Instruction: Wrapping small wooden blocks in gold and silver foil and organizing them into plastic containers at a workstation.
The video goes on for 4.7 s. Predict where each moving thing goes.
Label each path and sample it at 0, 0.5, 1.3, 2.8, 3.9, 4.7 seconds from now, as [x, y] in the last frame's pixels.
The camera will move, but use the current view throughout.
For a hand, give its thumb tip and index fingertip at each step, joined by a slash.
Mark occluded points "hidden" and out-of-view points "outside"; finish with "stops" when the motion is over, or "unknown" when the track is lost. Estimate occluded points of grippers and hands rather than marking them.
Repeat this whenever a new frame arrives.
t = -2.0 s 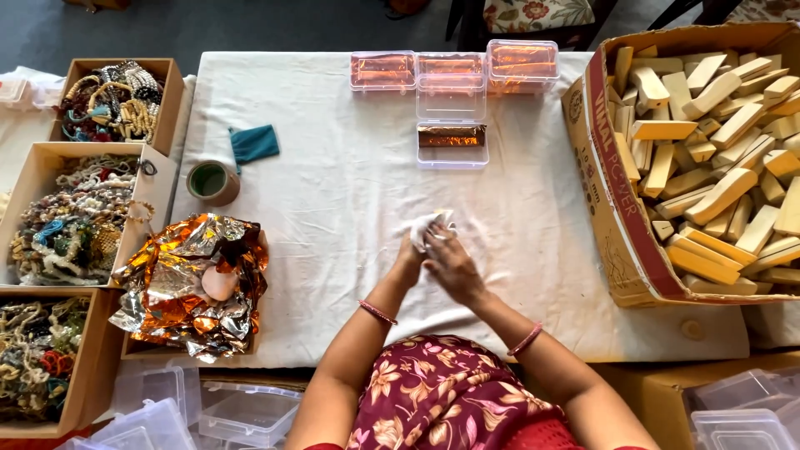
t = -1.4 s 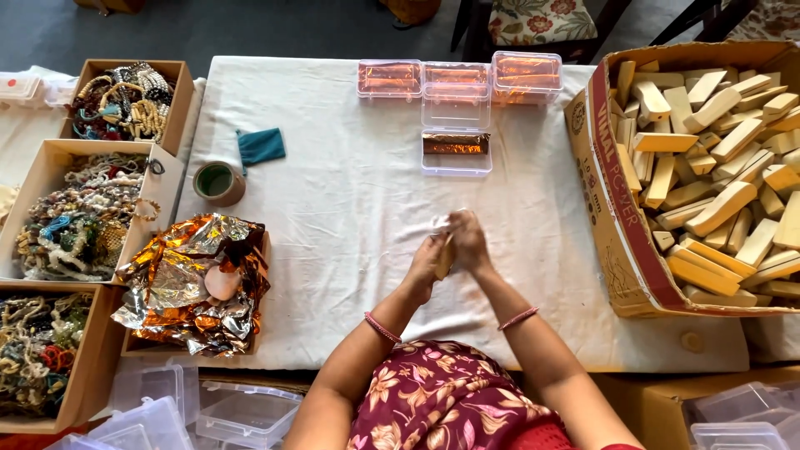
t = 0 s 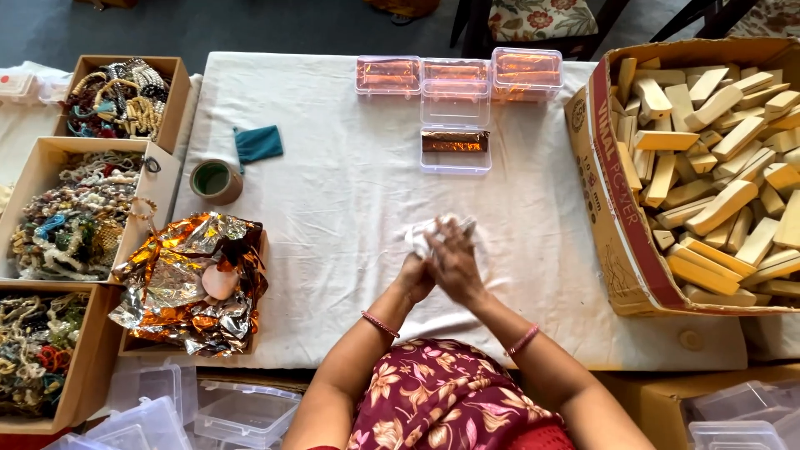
white cloth: [428, 235] [422, 249] [438, 230] [446, 249] [426, 273] [455, 217]
left hand: [424, 234]/[449, 234] [426, 244]/[444, 237] [430, 241]/[452, 238] [436, 243]/[451, 251] [419, 250]/[434, 251] [436, 230]/[449, 217]
right hand: [426, 255]/[425, 233] [431, 257]/[429, 241] [442, 236]/[462, 204] [433, 244]/[446, 237] [420, 261]/[420, 239] [439, 240]/[439, 220]

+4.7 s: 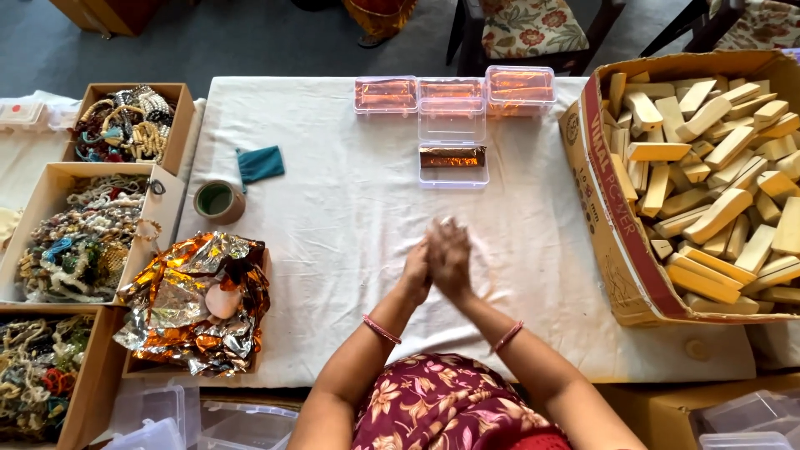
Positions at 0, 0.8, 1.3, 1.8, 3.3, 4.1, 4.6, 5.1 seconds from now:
white cloth: [446, 226] [460, 254] [451, 244] [443, 258] [460, 232] [431, 289] [455, 252] [453, 248]
small wooden block: hidden [460, 255] [439, 246] [420, 238] [440, 269] [434, 247] hidden hidden
small wooden block: hidden [465, 253] [447, 242] [430, 231] [446, 269] [437, 245] hidden hidden
left hand: [428, 240]/[441, 227] [462, 259]/[462, 241] [438, 245]/[451, 239] [421, 235]/[408, 229] [441, 248]/[452, 249] [427, 249]/[427, 241] [449, 263]/[457, 259] [449, 262]/[448, 250]
right hand: [431, 249]/[431, 230] [455, 226]/[434, 241] [440, 240]/[457, 217] [438, 251]/[438, 240] [458, 222]/[460, 214] [442, 254]/[436, 248] [445, 247]/[460, 226] [457, 249]/[455, 232]

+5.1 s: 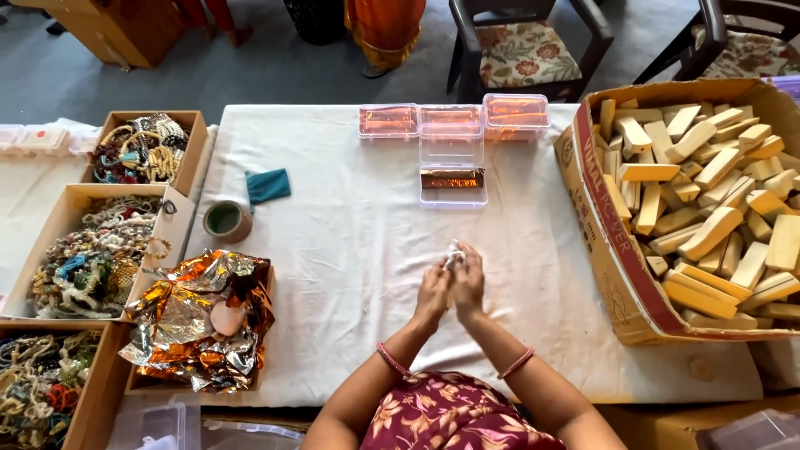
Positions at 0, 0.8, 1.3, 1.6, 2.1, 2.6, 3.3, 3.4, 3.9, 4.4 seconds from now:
white cloth: [454, 256] [454, 243] [445, 272] [433, 259] [458, 251] [459, 265] [506, 267] stops
small wooden block: hidden [444, 294] [407, 274] [395, 273] [395, 273] [395, 273] [406, 268] [410, 263] [420, 263] [421, 257]
small wooden block: hidden [448, 297] [443, 284] [419, 253] [450, 263] [439, 270] [418, 278] [422, 265] [434, 277] [434, 276]
left hand: [451, 271]/[450, 260] [437, 257]/[451, 269] [442, 275]/[435, 260] [396, 245]/[426, 239] [460, 266]/[451, 250] [442, 277]/[442, 258] [406, 265]/[402, 259] [414, 269]/[407, 262] [431, 290]/[419, 269] [430, 288]/[423, 275]
right hand: [459, 258]/[457, 242] [450, 256]/[448, 237] [437, 303]/[442, 261] [426, 290]/[416, 269] [473, 251]/[469, 237] [451, 253]/[447, 248] [424, 283]/[416, 256] [424, 278]/[418, 255] [460, 292]/[433, 280] outside

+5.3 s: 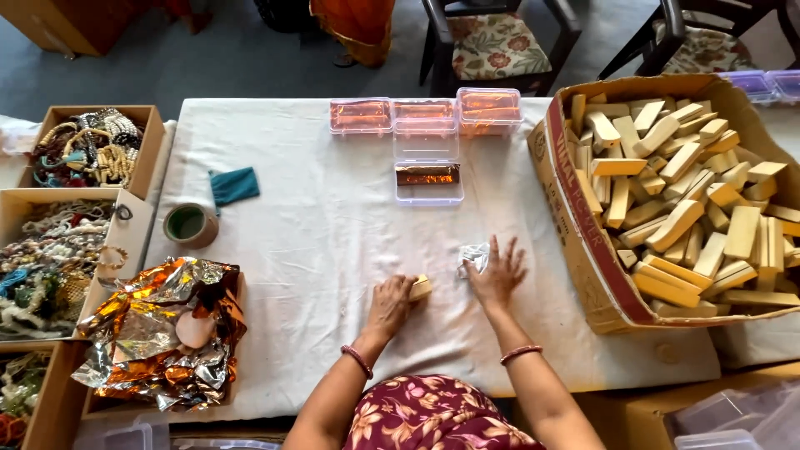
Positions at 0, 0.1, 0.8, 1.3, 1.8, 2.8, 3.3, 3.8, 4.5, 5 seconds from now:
white cloth: [475, 259] [484, 261] [419, 276] [420, 273] [428, 248] [431, 258] [459, 266] [438, 266] [442, 251] [421, 295]
small wooden block: [418, 285] [426, 283] hidden hidden [416, 277] [419, 274] [421, 272] [415, 274] [428, 278] [431, 259]
small wooden block: [421, 291] [430, 288] hidden hidden [424, 284] [427, 281] [429, 279] [420, 275] [435, 274] [442, 254]
left hand: [417, 301]/[413, 279] [422, 296]/[427, 268] [411, 274]/[435, 273] [409, 271]/[429, 277] [424, 290]/[411, 249] [412, 251]/[430, 242] [411, 253]/[422, 243] [407, 262]/[426, 256] [438, 268]/[442, 253] [423, 261]/[428, 247]
right hand: [460, 263]/[481, 234] [479, 270]/[494, 247] [410, 294]/[403, 282] [416, 286]/[419, 268] [427, 271]/[425, 261] [418, 284]/[417, 254] [463, 249]/[467, 236] [436, 273]/[438, 259] [444, 235]/[443, 226] [422, 279]/[420, 262]

